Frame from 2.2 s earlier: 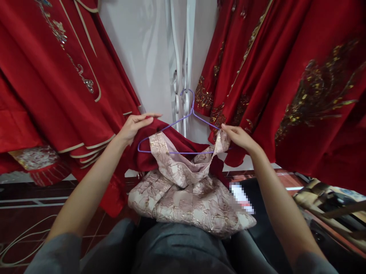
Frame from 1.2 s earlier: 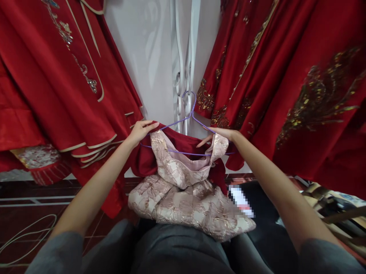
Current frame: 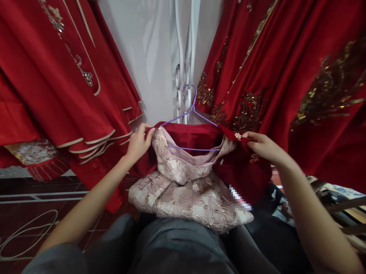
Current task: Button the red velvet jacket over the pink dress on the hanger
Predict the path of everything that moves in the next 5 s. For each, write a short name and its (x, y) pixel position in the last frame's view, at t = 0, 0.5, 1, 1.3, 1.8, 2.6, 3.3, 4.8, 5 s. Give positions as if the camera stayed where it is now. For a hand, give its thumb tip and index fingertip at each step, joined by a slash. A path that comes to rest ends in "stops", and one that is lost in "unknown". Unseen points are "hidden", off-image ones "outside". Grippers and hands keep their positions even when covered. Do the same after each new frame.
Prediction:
red velvet jacket: (194, 139) (189, 151) (190, 153) (189, 153) (190, 153) (190, 153) (190, 153) (186, 152) (186, 152)
left hand: (153, 130)/(151, 128) (188, 148)/(188, 142) (186, 151)/(184, 145) (186, 153)/(184, 147) (187, 154)/(189, 149) (192, 152)/(192, 154) (195, 150)/(197, 150) (173, 159)/(171, 158) (174, 157)/(172, 157)
right hand: (246, 146)/(240, 142) (193, 160)/(192, 147) (193, 150)/(194, 145) (195, 148)/(196, 145) (195, 149)/(196, 147) (196, 150)/(196, 143) (197, 161)/(195, 137) (176, 165)/(175, 158) (178, 161)/(175, 156)

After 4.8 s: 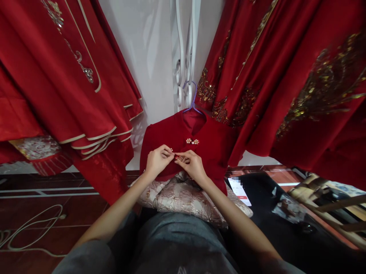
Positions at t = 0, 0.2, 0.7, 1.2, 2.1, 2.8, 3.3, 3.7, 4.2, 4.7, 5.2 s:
left hand: (174, 155)/(172, 154) (174, 153)/(173, 153) (174, 157)/(173, 153) (172, 156)/(170, 154) (160, 173)/(166, 172) (167, 176)/(168, 174) (167, 174)/(168, 173) (168, 176)/(170, 173) (164, 175)/(165, 170) (171, 176)/(167, 174) (171, 155)/(173, 152)
right hand: (177, 160)/(175, 154) (178, 157)/(176, 152) (177, 153)/(174, 150) (180, 157)/(179, 153) (190, 182)/(189, 176) (171, 173)/(172, 171) (172, 172)/(171, 170) (174, 173)/(173, 170) (180, 169)/(180, 167) (172, 177)/(173, 173) (186, 184)/(187, 178)

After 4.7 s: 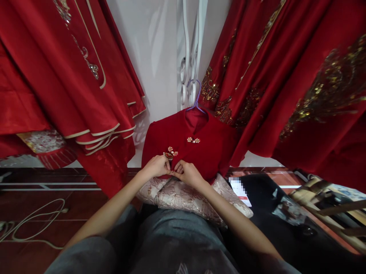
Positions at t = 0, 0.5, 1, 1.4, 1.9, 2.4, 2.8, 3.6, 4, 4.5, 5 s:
red velvet jacket: (188, 148) (189, 148) (189, 147) (190, 148) (191, 149) (191, 149) (190, 137) (189, 147) (160, 150) stops
pink brocade dress: (185, 196) (185, 196) (185, 196) (185, 196) (185, 196) (185, 196) (185, 196) (190, 181) (191, 181) (191, 186) (195, 185)
left hand: (172, 174)/(169, 171) (173, 152)/(176, 150) (176, 153)/(177, 152) (180, 141)/(180, 142) (195, 140)/(194, 139) (196, 139)/(197, 141) (171, 131)/(182, 117) (162, 120)/(163, 119) (162, 124)/(165, 123) (161, 148)/(158, 149) (201, 155)/(200, 154)
right hand: (174, 174)/(175, 170) (188, 181)/(189, 176) (190, 183)/(190, 177) (196, 187)/(195, 180) (201, 177)/(198, 171) (199, 161)/(200, 160) (196, 136)/(207, 130) (229, 119)/(232, 133) (237, 130)/(234, 129) (227, 147)/(226, 149) (232, 136)/(231, 136)

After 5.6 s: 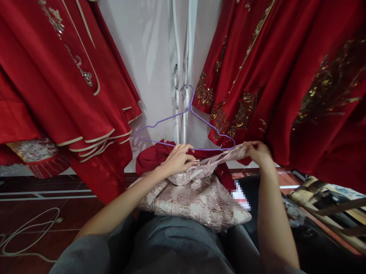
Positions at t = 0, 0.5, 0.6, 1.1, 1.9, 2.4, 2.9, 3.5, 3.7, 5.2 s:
red velvet jacket: (156, 156) (156, 156) (156, 156) (156, 156) (156, 156) (147, 158) (160, 150) (180, 137) (180, 137) (190, 139)
pink brocade dress: (189, 192) (189, 193) (190, 192) (186, 190) (185, 188) (185, 187) (186, 186) (181, 201) stops
left hand: (198, 164)/(197, 163) (201, 163)/(200, 161) (203, 162)/(201, 161) (161, 133)/(160, 132) (158, 129)/(159, 128) (157, 135)/(157, 134) unknown
right hand: (248, 146)/(245, 145) (233, 129)/(231, 129) (226, 126)/(224, 126) (220, 127)/(221, 126) (218, 126)/(219, 125) (217, 125)/(218, 127) (217, 126)/(218, 127) (211, 114)/(206, 133) (204, 119)/(201, 141) unknown

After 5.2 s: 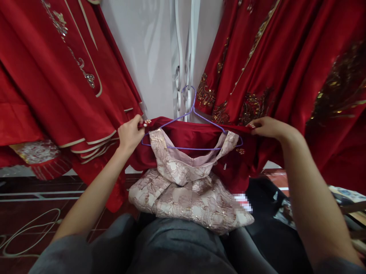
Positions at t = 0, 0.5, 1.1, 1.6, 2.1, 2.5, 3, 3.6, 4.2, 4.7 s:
red velvet jacket: (192, 140) (191, 141) (187, 152) stops
left hand: (142, 128)/(143, 125) (166, 140)/(166, 140) (184, 154)/(180, 146) (184, 155)/(184, 151) (187, 156)/(188, 152) (188, 155)/(190, 152) (188, 155)/(190, 156) (187, 149)/(193, 159) (185, 175)/(183, 170) (165, 164)/(168, 161)

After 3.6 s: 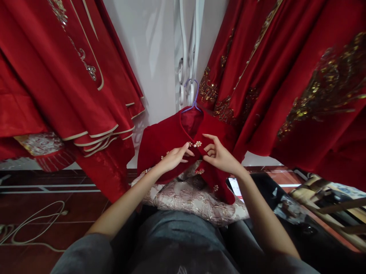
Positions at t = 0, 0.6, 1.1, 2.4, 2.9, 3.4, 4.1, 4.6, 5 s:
left hand: (189, 144)/(195, 154) (186, 169)/(184, 165) (166, 159)/(170, 156) (162, 161)/(165, 160) (162, 179)/(165, 174) (165, 178)/(167, 173) (166, 177)/(167, 173) (169, 174)/(168, 173) (168, 174)/(168, 172)
right hand: (202, 157)/(202, 135) (186, 168)/(187, 162) (182, 163)/(183, 158) (184, 159)/(181, 159) (193, 178)/(191, 169) (190, 184)/(187, 175) (170, 175)/(174, 172) (171, 173)/(171, 171) (172, 172)/(173, 171)

